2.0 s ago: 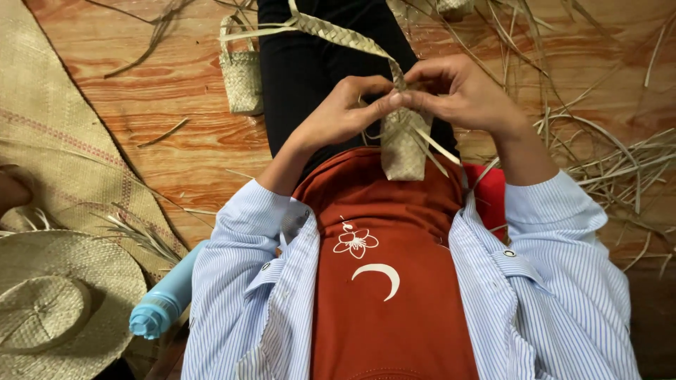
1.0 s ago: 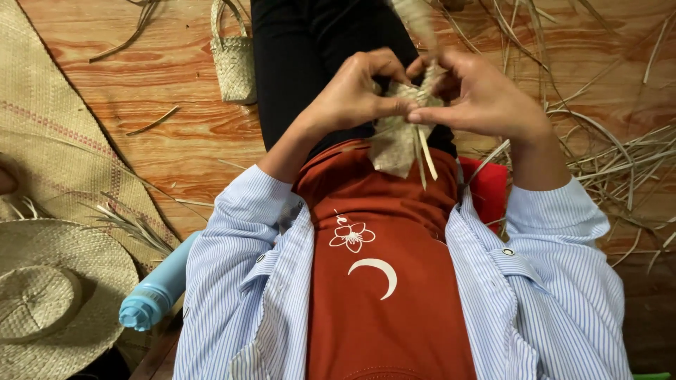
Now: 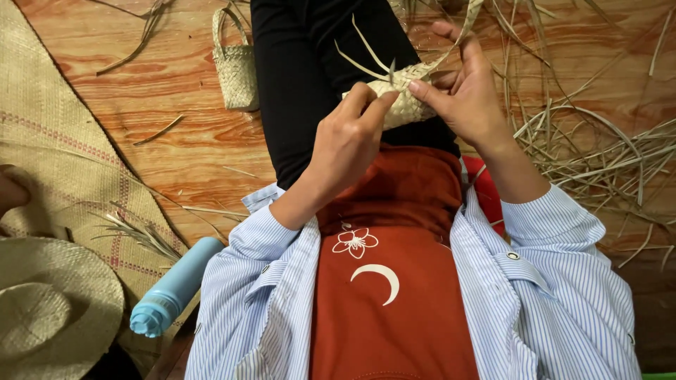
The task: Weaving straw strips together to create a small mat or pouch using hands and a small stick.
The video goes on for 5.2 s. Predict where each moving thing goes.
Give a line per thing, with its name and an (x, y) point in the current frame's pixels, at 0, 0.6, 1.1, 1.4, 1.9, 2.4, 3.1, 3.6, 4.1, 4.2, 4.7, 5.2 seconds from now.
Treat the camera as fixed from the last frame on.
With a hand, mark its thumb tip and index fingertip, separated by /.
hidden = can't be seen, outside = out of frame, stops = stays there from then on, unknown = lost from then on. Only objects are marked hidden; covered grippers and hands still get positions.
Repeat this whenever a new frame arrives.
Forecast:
thin pink-handled weaving stick: hidden hidden hidden hidden hidden hidden (298, 155) (298, 155) (298, 155) (298, 155) (298, 155) (307, 141)
left hand: (379, 110)/(396, 89) (370, 119)/(383, 97) (377, 108)/(385, 99) (376, 105)/(384, 91) (384, 108)/(392, 96) (390, 113)/(395, 90) (392, 117)/(398, 95) (387, 119)/(390, 102) (373, 114)/(376, 88) (367, 117)/(376, 94) (391, 120)/(382, 106) (389, 120)/(383, 100)
right hand: (415, 90)/(436, 25) (412, 92)/(426, 44) (414, 90)/(427, 49) (502, 72)/(510, 59) (405, 99)/(393, 96) (437, 95)/(443, 91) (432, 94)/(443, 90) (425, 95)/(438, 91) (417, 109)/(425, 96) (408, 115)/(415, 110) (412, 133)/(431, 134) (415, 75)/(438, 117)

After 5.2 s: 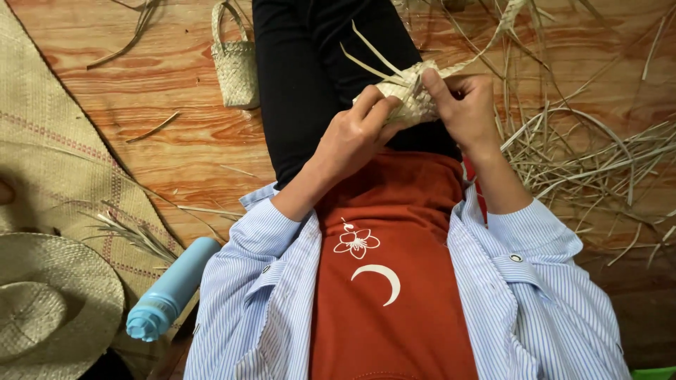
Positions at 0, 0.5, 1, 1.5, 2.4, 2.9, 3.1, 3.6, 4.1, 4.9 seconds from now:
woven straw pouch with loose braided strap: (404, 99) (400, 95) (404, 95) (406, 97) (411, 101) (405, 109) (405, 113) (403, 114) (399, 119) (400, 124)
thin pink-handled weaving stick: (321, 140) (332, 125) (332, 117) (322, 118) (328, 111) (326, 141) (329, 146) (334, 160) hidden hidden
left hand: (399, 120)/(395, 99) (400, 115)/(407, 91) (394, 104)/(399, 90) (386, 106)/(391, 99) (393, 91)/(395, 93) (386, 141)/(388, 140) (390, 152)/(392, 146) (401, 176)/(402, 161) (379, 119)/(374, 115) (384, 111)/(383, 105)
right hand: (425, 76)/(447, 118) (413, 79)/(444, 113) (404, 81)/(427, 114) (417, 92)/(421, 101) (407, 97)/(413, 108) (415, 97)/(421, 106) (409, 100)/(414, 107) (406, 106)/(432, 123) (408, 120)/(439, 132) (423, 95)/(429, 118)

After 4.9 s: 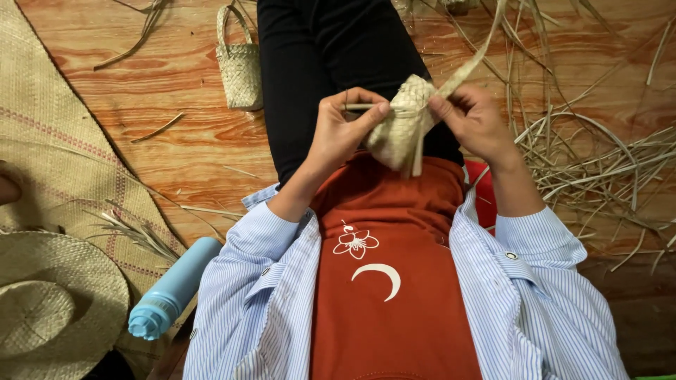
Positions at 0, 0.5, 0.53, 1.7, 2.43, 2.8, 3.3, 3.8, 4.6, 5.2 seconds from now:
woven straw pouch with loose braided strap: (405, 125) (417, 128) (417, 128) (397, 127) (394, 125) (402, 108) (402, 113) (401, 113) (394, 111) (403, 125)
left hand: (389, 112)/(388, 106) (395, 134)/(394, 135) (394, 132)/(393, 134) (385, 124)/(364, 121) (384, 99)/(371, 119) (389, 94)/(368, 127) (398, 103)/(376, 129) (392, 110)/(376, 121) (374, 127)/(368, 119) (387, 133)/(388, 134)
right hand: (428, 96)/(434, 119) (428, 100)/(438, 98) (427, 101)/(437, 100) (416, 135)/(420, 142) (415, 136)/(422, 125) (400, 139)/(401, 135) (388, 152)/(385, 144) (375, 155)/(372, 151) (419, 96)/(429, 95) (409, 129)/(417, 124)

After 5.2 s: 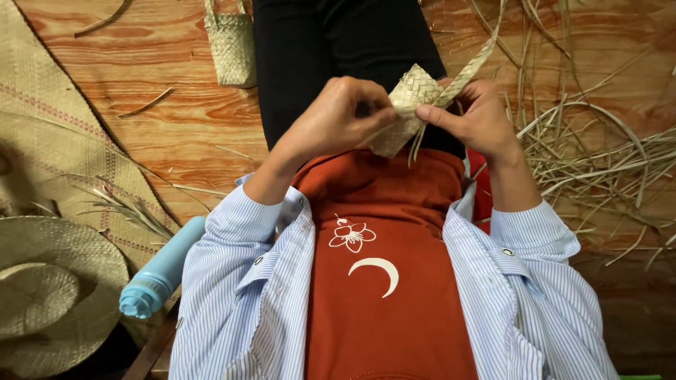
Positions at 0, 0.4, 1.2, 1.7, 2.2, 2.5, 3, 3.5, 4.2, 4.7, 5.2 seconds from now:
woven straw pouch with loose braided strap: (407, 110) (406, 97) (402, 110) (400, 113) (400, 115) (397, 119) (391, 117) (403, 121) (407, 124) stops
thin pink-handled weaving stick: hidden hidden (297, 126) (299, 99) (300, 96) (309, 90) (306, 91) (326, 97) (328, 110) (329, 110) (333, 111)
left hand: (391, 118)/(392, 119) (405, 140)/(404, 138) (370, 116)/(390, 104) (378, 113)/(386, 112) (383, 114)/(381, 110) (383, 115)/(391, 111) (369, 107)/(385, 105) (390, 113)/(402, 109) (397, 116)/(404, 120) (401, 116)/(404, 122) (402, 118)/(403, 125)
right hand: (413, 113)/(421, 109) (411, 110)/(425, 80) (419, 118)/(417, 106) (413, 120)/(416, 105) (410, 122)/(415, 109) (412, 123)/(419, 107) (451, 125)/(460, 85) (441, 121)/(444, 121) (437, 127)/(440, 131) stops

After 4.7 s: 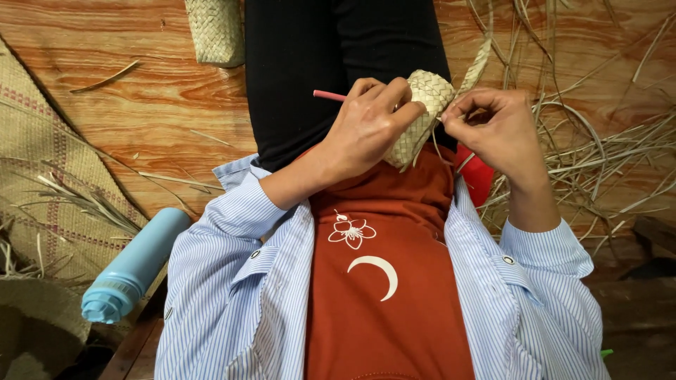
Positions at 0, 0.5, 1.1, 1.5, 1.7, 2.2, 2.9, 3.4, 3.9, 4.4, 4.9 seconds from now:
woven straw pouch with loose braided strap: (418, 116) (418, 119) (420, 119) (432, 118) (432, 115) (427, 114) (433, 114) (426, 116) (431, 124) (427, 105) (436, 97)
thin pink-handled weaving stick: (335, 96) (339, 97) (336, 124) hidden hidden hidden hidden hidden hidden hidden hidden
left hand: (413, 107)/(416, 115) (413, 110)/(414, 117) (405, 113)/(415, 114) (414, 112)/(421, 103) (441, 143)/(425, 93) (423, 136)/(421, 94) (425, 143)/(428, 113) (420, 123)/(427, 115) (404, 134)/(417, 114) (411, 118)/(420, 99) (414, 115)/(413, 110)
right hand: (446, 123)/(450, 128) (447, 118)/(452, 125) (440, 115)/(443, 119) (521, 87)/(522, 63) (495, 103)/(499, 89) (438, 114)/(443, 111) (454, 103)/(496, 76) (440, 112)/(463, 64) (450, 130)/(452, 69) (436, 111)/(460, 66) (419, 119)/(443, 80)

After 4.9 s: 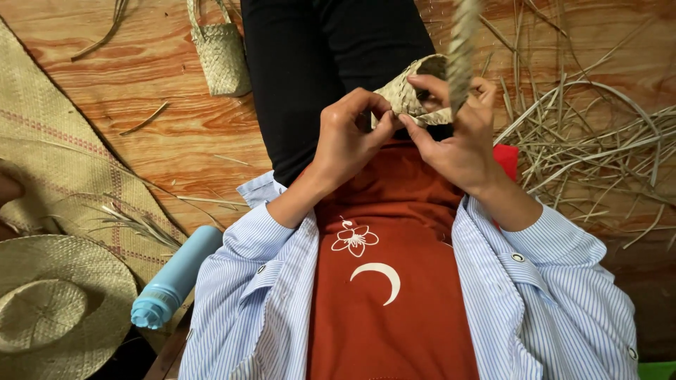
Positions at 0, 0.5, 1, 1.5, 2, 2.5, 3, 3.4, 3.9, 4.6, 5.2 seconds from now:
woven straw pouch with loose braided strap: (410, 97) (406, 113) (407, 112) (408, 107) (403, 101) (412, 108) (405, 96) (406, 94) (407, 94) (398, 109) (396, 111)
thin pink-handled weaving stick: hidden hidden hidden hidden hidden hidden (292, 139) (302, 111) (309, 72) (318, 72) (323, 75)
left hand: (391, 118)/(387, 114) (379, 108)/(371, 104) (353, 92)/(347, 99) (349, 116)/(342, 116) (389, 104)/(388, 100) (396, 102)/(395, 101) (363, 89)/(358, 83) (384, 114)/(383, 106) (386, 96)/(375, 101) (373, 100)/(390, 99) (380, 101)/(393, 100)
right hand: (402, 121)/(412, 81) (427, 135)/(419, 69) (435, 127)/(428, 71) (428, 107)/(434, 70) (445, 76)/(483, 22) (413, 112)/(413, 91) (420, 104)/(424, 92) (417, 110)/(422, 95) (406, 108)/(411, 85) (465, 82)/(461, 61) (417, 127)/(409, 123)

